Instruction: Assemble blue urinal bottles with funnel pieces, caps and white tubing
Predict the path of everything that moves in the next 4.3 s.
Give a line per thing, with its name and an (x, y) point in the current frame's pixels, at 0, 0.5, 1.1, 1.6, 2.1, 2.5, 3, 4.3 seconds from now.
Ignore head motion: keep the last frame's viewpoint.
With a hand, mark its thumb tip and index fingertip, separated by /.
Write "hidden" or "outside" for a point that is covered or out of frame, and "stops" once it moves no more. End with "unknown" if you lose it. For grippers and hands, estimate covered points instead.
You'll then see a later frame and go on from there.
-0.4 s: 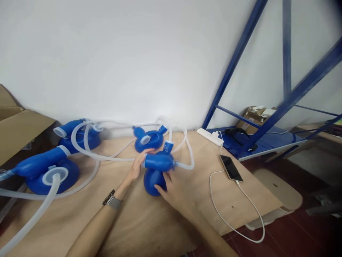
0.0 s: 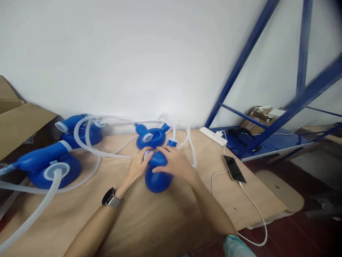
blue urinal bottle: (158, 177) (159, 174) (163, 175) (169, 178) (171, 185) (173, 184) (169, 183) (176, 162)
blue funnel piece: (158, 158) (158, 156) (161, 158) (166, 162) (168, 169) (172, 169) (168, 169) (151, 148)
white flexible tube: (191, 145) (190, 143) (191, 145) (194, 145) (197, 145) (198, 145) (196, 145) (193, 133)
translucent cap with tab: (146, 155) (145, 156) (145, 160) (142, 175) stops
white plastic ring: (148, 155) (147, 156) (150, 158) (155, 163) (154, 168) (135, 174) stops
white plastic ring: (173, 141) (172, 139) (173, 139) (176, 140) (177, 143) (180, 142) (177, 141) (180, 141)
left hand: (151, 151)/(153, 150) (144, 145)/(150, 149) (144, 150)/(147, 154) (144, 166)/(143, 163) (151, 172)/(147, 177) (135, 177)/(134, 176) (168, 176)/(165, 161) (147, 157)/(143, 140)
right hand: (152, 169)/(157, 149) (155, 166)/(157, 153) (159, 165)/(159, 152) (164, 171)/(165, 157) (170, 180)/(166, 166) (171, 184)/(164, 162) (167, 185)/(162, 162) (171, 149)/(168, 149)

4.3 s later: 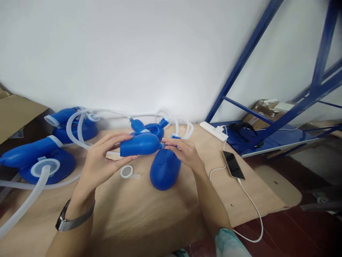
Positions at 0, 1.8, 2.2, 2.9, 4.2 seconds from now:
blue urinal bottle: (165, 170) (165, 170) (165, 170) (165, 170) (172, 175)
blue funnel piece: (141, 145) (144, 191) (147, 182) (120, 192) (98, 183)
white flexible tube: (190, 128) (211, 142) (206, 146) (218, 143) (224, 148)
left hand: (138, 155)/(133, 137) (129, 204)/(133, 184) (137, 186)/(146, 168) (112, 198)/(111, 182) (151, 159)/(162, 148)
right hand: (166, 146)/(163, 145) (175, 189)/(186, 182) (161, 188)/(167, 184) (185, 182)/(194, 181) (167, 153)/(171, 152)

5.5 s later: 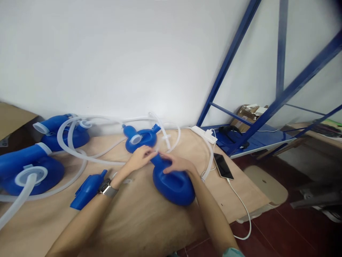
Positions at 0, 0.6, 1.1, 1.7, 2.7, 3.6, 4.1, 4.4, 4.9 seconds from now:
blue urinal bottle: (173, 183) (164, 182) (164, 181) (163, 176) (179, 170) (186, 163) (187, 166) stops
blue funnel piece: (89, 189) (89, 189) (89, 189) (89, 189) (90, 186) (83, 188) stops
white plastic ring: (153, 154) (138, 167) (140, 169) (119, 188) (113, 191) stops
left hand: (156, 151)/(151, 157) (146, 165)/(134, 174) (148, 168)/(135, 176) (123, 178)/(122, 178) (93, 185)/(89, 176) (86, 190)/(78, 180) stops
right hand: (163, 173)/(157, 151) (149, 178)/(147, 166) (149, 180)/(146, 166) (149, 174)/(148, 164) (169, 163)/(169, 155) (176, 153)/(179, 148) (170, 149)/(172, 152) (136, 161)/(134, 152) (133, 145)/(133, 131)

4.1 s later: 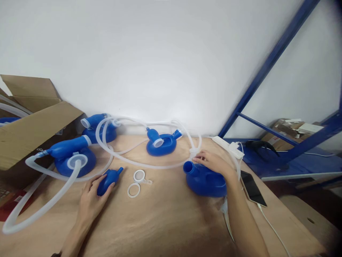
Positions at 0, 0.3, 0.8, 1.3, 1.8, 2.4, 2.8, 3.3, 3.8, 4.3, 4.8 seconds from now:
blue funnel piece: (154, 136) (154, 136) (154, 136) (152, 142) (152, 143) stops
translucent cap with tab: (158, 143) (158, 143) (158, 143) (155, 148) (156, 151) (154, 150) (155, 149) (157, 151) (158, 168) (161, 174) (161, 174)
white plastic ring: (158, 142) (158, 142) (158, 142) (155, 147) (155, 149) (153, 149) (154, 148) (156, 151) (156, 152) (154, 151) (150, 171)
left hand: (111, 183)/(105, 175) (112, 183)/(107, 175) (111, 182)/(107, 175) (143, 165)/(141, 156) (155, 150)/(147, 157) (146, 138)/(148, 147) (156, 139)/(151, 139) (157, 140)/(153, 138) (156, 139)/(154, 138) stops
right hand: (193, 157)/(193, 161) (161, 164)/(158, 155) (155, 148)/(157, 135) (151, 151)/(155, 140) (159, 144)/(161, 151) (149, 152)/(156, 141) (149, 152)/(157, 142) (151, 153)/(158, 142) (150, 169)/(161, 148) (149, 155)/(151, 156) (145, 178)/(152, 179)

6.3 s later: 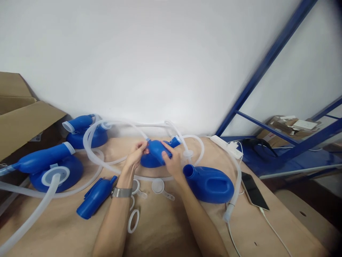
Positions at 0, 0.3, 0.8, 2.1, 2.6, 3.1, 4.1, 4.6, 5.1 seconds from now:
blue urinal bottle: (153, 159) (153, 159) (153, 159) (153, 159) (153, 159) (153, 159) (153, 159) (153, 159) (159, 154)
blue funnel piece: (159, 151) (160, 151) (163, 151) (160, 152) (153, 160) (157, 172) (181, 194) (164, 227) (166, 226)
white flexible tube: (110, 168) (108, 170) (107, 173) (104, 176) (103, 179) (107, 171) (106, 171) (115, 152) (114, 170)
left hand: (150, 140)/(148, 145) (150, 140)/(149, 146) (151, 141)/(152, 144) (147, 140)/(146, 142) (142, 139)/(143, 137) (146, 141)/(145, 139) (146, 136)/(148, 141) (136, 175)/(140, 162) (164, 153)/(160, 141)
right hand: (163, 151)/(160, 141) (163, 152)/(160, 141) (168, 149)/(164, 140) (161, 159)/(158, 142) (150, 172)/(151, 145) (162, 175)/(159, 152) (176, 211)/(177, 181) (168, 211)/(157, 203) (168, 141)/(168, 141)

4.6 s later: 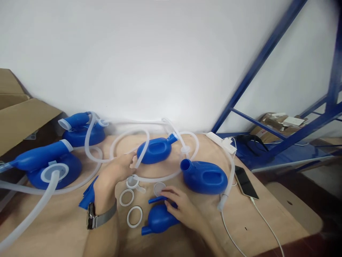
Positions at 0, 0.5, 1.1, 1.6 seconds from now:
white flexible tube: (114, 148) (114, 166) (112, 166) (111, 168)
left hand: (134, 170)/(138, 158) (161, 149)/(158, 138) (159, 147)/(158, 140) (156, 145)/(157, 140)
right hand: (166, 202)/(156, 195) (166, 137)/(166, 138) (171, 122)/(172, 127) (180, 132)/(182, 133)

